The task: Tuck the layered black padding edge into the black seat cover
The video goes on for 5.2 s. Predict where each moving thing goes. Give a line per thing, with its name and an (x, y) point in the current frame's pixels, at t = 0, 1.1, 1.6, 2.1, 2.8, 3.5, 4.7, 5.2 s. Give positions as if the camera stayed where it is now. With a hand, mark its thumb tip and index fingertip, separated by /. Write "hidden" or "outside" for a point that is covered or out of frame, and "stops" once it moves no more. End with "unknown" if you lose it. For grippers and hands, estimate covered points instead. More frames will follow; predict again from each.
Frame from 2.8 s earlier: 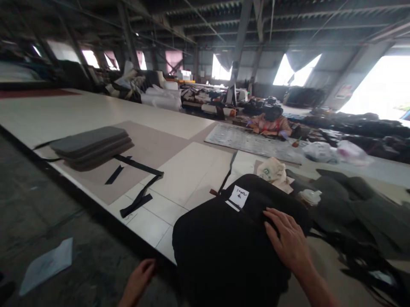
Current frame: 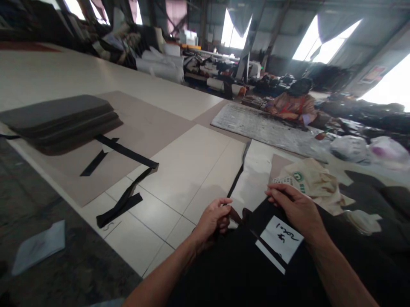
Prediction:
white handwritten paper label: (280, 243) (280, 243) (280, 243) (280, 243) (280, 243) (275, 219) (199, 211) (199, 211)
brown fabric tie strip: (236, 217) (194, 213) (186, 215) (235, 216) outside (244, 292) (250, 231) outside
left hand: (230, 206)/(232, 208) (160, 194)/(161, 197) (232, 242)/(239, 226) (233, 209)/(229, 212) unknown
right hand: (271, 191)/(268, 189) (272, 193)/(268, 188) (274, 192)/(269, 188) (276, 192)/(269, 187) (277, 192)/(271, 187) (276, 193)/(270, 187) (272, 212)/(261, 200) outside

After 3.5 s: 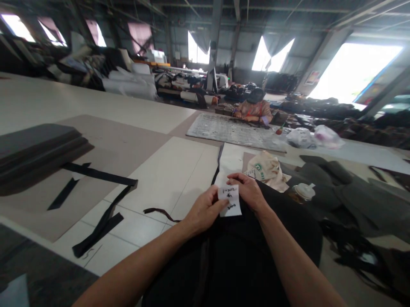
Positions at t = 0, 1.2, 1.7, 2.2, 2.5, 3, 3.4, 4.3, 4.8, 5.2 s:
white handwritten paper label: (229, 200) (179, 211) stops
brown fabric tie strip: (205, 256) (220, 215) outside (157, 217) stops
left hand: (229, 202)/(227, 200) (193, 294)/(201, 270) unknown
right hand: (230, 181)/(227, 179) (223, 195)/(218, 189) outside outside/(314, 292) (330, 294)/(311, 283) outside outside outside outside/(276, 299) outside

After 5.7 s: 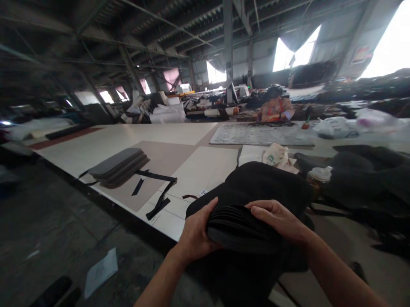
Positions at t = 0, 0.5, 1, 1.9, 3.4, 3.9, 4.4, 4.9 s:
left hand: (224, 242)/(215, 200) (220, 240)/(219, 208) (217, 240)/(221, 221) (219, 239)/(222, 223) (219, 239)/(224, 218) (219, 239)/(223, 216) (220, 237)/(225, 218) (218, 238)/(223, 220)
right hand: (248, 208)/(241, 213) (246, 201)/(243, 202) (253, 235)/(239, 225) (248, 226)/(249, 234) (254, 234)/(246, 235) (249, 226)/(252, 233) (250, 219)/(246, 211) (252, 244)/(246, 238)

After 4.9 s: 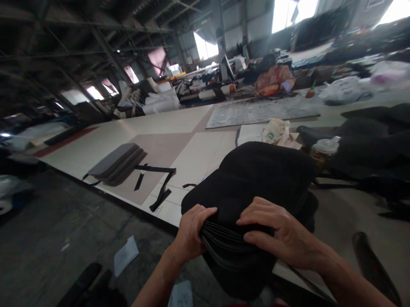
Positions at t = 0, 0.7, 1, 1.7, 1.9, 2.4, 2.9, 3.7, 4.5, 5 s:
stack of black fabric seat cover pieces: (247, 196) (248, 195) (247, 195) (245, 193) (244, 193) (244, 193) (243, 193) (244, 194) (237, 200) (247, 198)
right hand: (246, 237)/(239, 231) (245, 231)/(242, 237) (244, 215)/(245, 221) (241, 236)/(236, 233) (241, 235)/(238, 235) (242, 210)/(244, 217) (242, 238)/(234, 234) (242, 228)/(239, 237) (242, 240)/(236, 239) (241, 211)/(241, 212)

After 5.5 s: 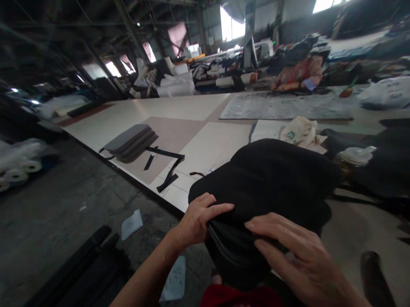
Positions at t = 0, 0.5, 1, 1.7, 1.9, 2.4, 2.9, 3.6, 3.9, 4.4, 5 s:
right hand: (260, 243)/(250, 237) (247, 251)/(239, 242) (250, 220)/(248, 230) (260, 226)/(254, 220) (258, 251)/(242, 239) (256, 243)/(243, 238) (253, 226)/(249, 233) (251, 206)/(251, 205) (257, 209)/(252, 211) (256, 226)/(247, 227) (251, 207)/(254, 208)

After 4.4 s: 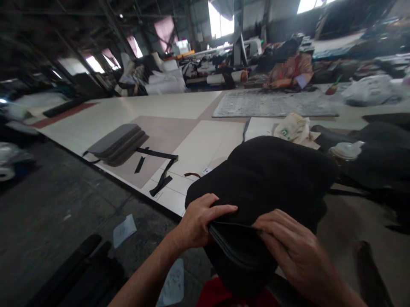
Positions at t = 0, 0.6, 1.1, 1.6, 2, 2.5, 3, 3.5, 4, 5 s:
stack of black fabric seat cover pieces: (256, 193) (255, 193) (255, 194) (254, 193) (253, 191) (253, 191) (252, 192) (254, 194) (256, 197) (244, 195)
right hand: (261, 232)/(252, 234) (253, 211)/(256, 211) (259, 257)/(246, 247) (260, 237)/(251, 237) (252, 215)/(255, 222) (268, 227)/(264, 223) (262, 252)/(247, 247) (256, 255)/(249, 262) (257, 250)/(261, 265) (243, 254)/(237, 254)

